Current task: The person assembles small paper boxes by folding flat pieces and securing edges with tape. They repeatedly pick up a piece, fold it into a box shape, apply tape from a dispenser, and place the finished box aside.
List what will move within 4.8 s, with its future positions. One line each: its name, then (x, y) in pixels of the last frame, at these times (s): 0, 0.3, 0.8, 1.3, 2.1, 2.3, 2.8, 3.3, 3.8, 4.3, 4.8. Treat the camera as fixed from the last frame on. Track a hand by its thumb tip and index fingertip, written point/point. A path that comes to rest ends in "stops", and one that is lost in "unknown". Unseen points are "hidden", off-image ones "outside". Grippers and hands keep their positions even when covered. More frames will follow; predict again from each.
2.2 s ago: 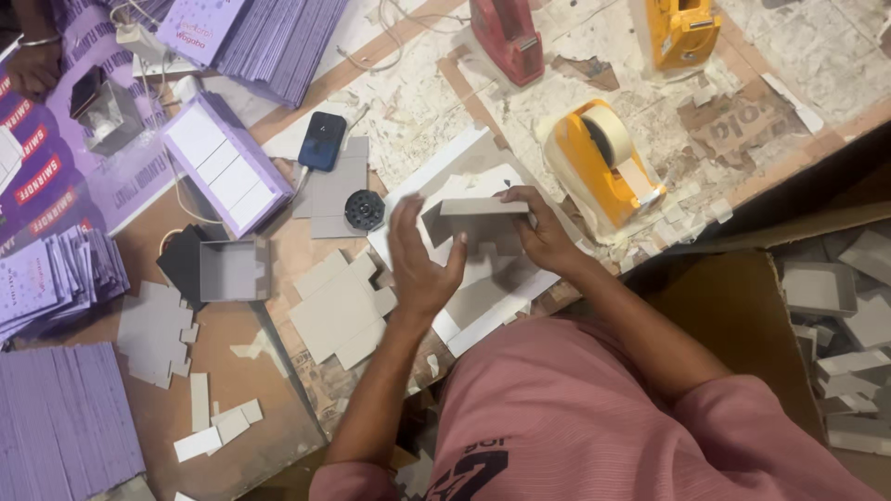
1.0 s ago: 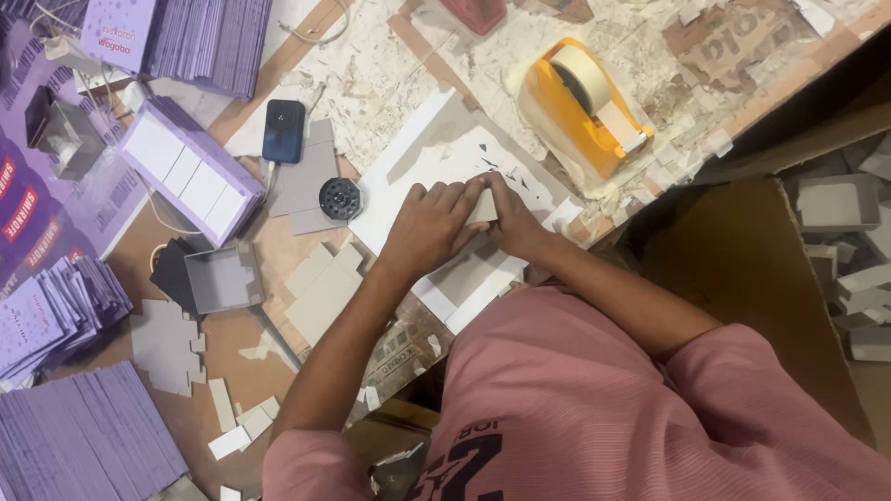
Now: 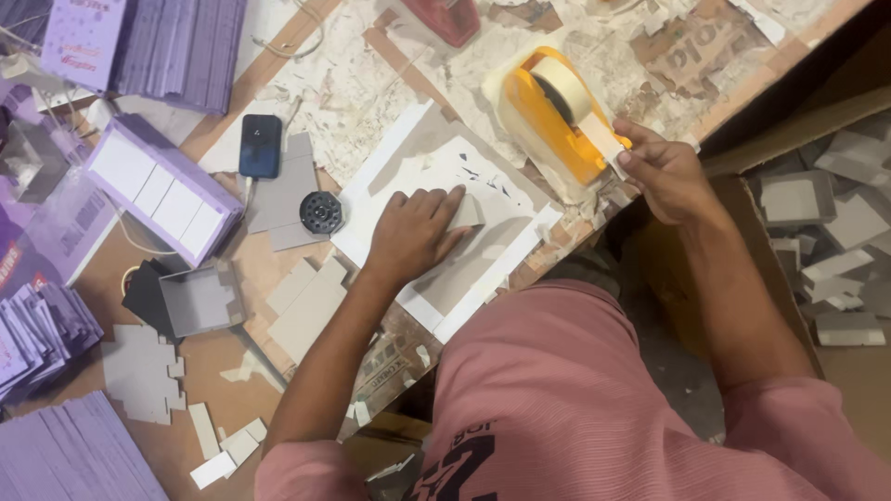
small grey cardboard box: (457, 214) (460, 214) (458, 216) (458, 216) (452, 217) (451, 217) (450, 219) (448, 218) (452, 220) (453, 213) (438, 221)
strip of cream masking tape: hidden hidden (589, 129) (613, 164) (492, 193) (487, 197) (468, 212) hidden hidden hidden hidden
left hand: (467, 229)/(458, 187) (467, 231)/(459, 188) (467, 232)/(460, 189) (466, 233)/(459, 189) (465, 233)/(456, 192) (464, 234)/(455, 192) (461, 234)/(453, 192) (460, 237)/(449, 193) (464, 238)/(449, 195) (464, 228)/(448, 193) (433, 190)/(403, 179)
right hand: (622, 155)/(624, 164) (671, 146)/(672, 146) (598, 140)/(634, 84) (624, 170)/(650, 129) (497, 196)/(501, 130) (493, 197)/(492, 127) (471, 210)/(467, 148) (455, 227)/(457, 165) (475, 215)/(460, 175) (474, 203)/(476, 176) (467, 279)/(462, 221)

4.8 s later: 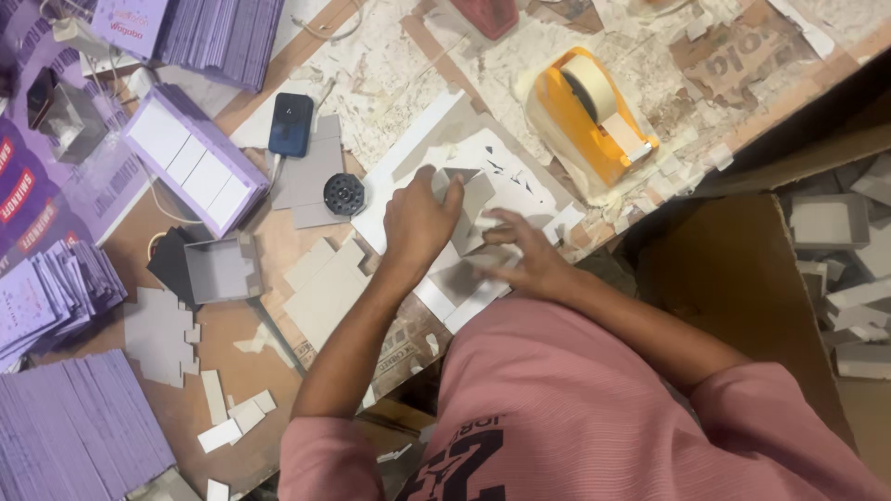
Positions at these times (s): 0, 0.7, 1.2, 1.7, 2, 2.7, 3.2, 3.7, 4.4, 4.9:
small grey cardboard box: (466, 209) (496, 219) (497, 220) (497, 219) (499, 217) (495, 221) (501, 218) (498, 188) (512, 208) (511, 208)
left hand: (464, 177)/(435, 165) (505, 247)/(513, 198) (505, 244)/(514, 201) (509, 241)/(513, 198) (511, 239)/(515, 198) (505, 241)/(512, 196) (507, 241)/(507, 195) (511, 261)/(509, 236) (514, 228)/(526, 197) (512, 228)/(523, 198)
right hand: (490, 269)/(490, 210) (517, 221)/(524, 176) (515, 217)/(529, 181) (518, 217)/(538, 177) (543, 215)/(543, 200) (510, 220)/(516, 191) (528, 221)/(522, 213) (531, 207)/(539, 159) (535, 228)/(536, 186) (532, 231)/(539, 186)

